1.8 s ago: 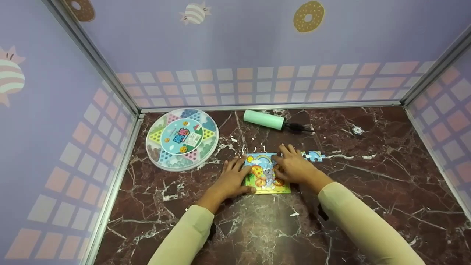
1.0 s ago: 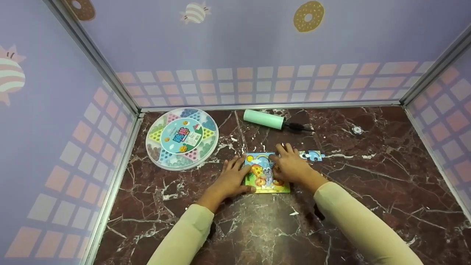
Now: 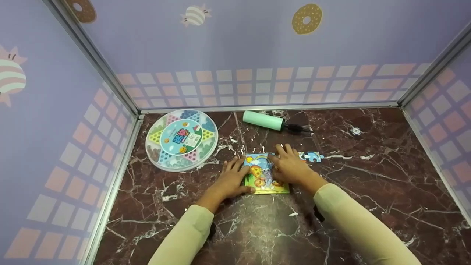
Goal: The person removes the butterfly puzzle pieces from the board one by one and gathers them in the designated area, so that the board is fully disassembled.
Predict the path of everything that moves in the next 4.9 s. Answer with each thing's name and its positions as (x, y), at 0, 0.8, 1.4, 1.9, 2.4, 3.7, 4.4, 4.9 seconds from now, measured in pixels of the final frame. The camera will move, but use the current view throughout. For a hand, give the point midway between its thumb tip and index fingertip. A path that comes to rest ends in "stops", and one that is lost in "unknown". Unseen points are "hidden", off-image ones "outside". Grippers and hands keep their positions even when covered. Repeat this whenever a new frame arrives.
blue sky corner puzzle piece: (274, 158) (280, 160) (288, 159) (303, 157) (313, 154) (330, 157) stops
right hand: (269, 161) (278, 164) (286, 164) (298, 161) (312, 159) (327, 158) stops

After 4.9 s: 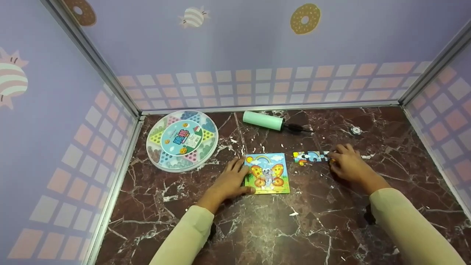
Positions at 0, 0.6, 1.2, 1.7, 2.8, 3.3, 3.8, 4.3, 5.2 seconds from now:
right hand: (326, 157) (326, 156) (326, 157) (325, 156) (297, 156) (280, 162) (269, 167) (259, 169) (250, 171)

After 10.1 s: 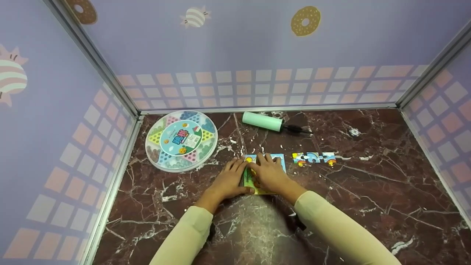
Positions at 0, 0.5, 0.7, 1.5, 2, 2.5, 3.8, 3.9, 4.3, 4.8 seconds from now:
green puzzle piece with yellow wing: (250, 173) (249, 173) (249, 173) (249, 173) (250, 173) (251, 172) (268, 167) (271, 167) (278, 167) (287, 167)
right hand: (248, 170) (248, 170) (248, 171) (250, 173) (248, 169) (252, 173) (269, 168) (271, 168) (277, 167) (285, 166)

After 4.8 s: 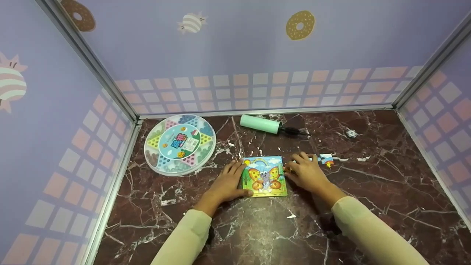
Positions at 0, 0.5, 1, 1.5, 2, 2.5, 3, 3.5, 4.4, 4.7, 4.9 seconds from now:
green puzzle piece with yellow wing: (285, 169) (291, 170) (297, 171) stops
right hand: (283, 169) (289, 169) (295, 170) (296, 171) (297, 172) (296, 172) (296, 172) (296, 173) (294, 171) (286, 169) (280, 169)

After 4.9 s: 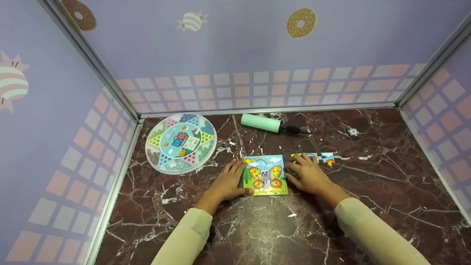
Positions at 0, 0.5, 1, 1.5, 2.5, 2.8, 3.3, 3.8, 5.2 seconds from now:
right hand: (281, 168) (269, 173) (263, 172) (260, 171) stops

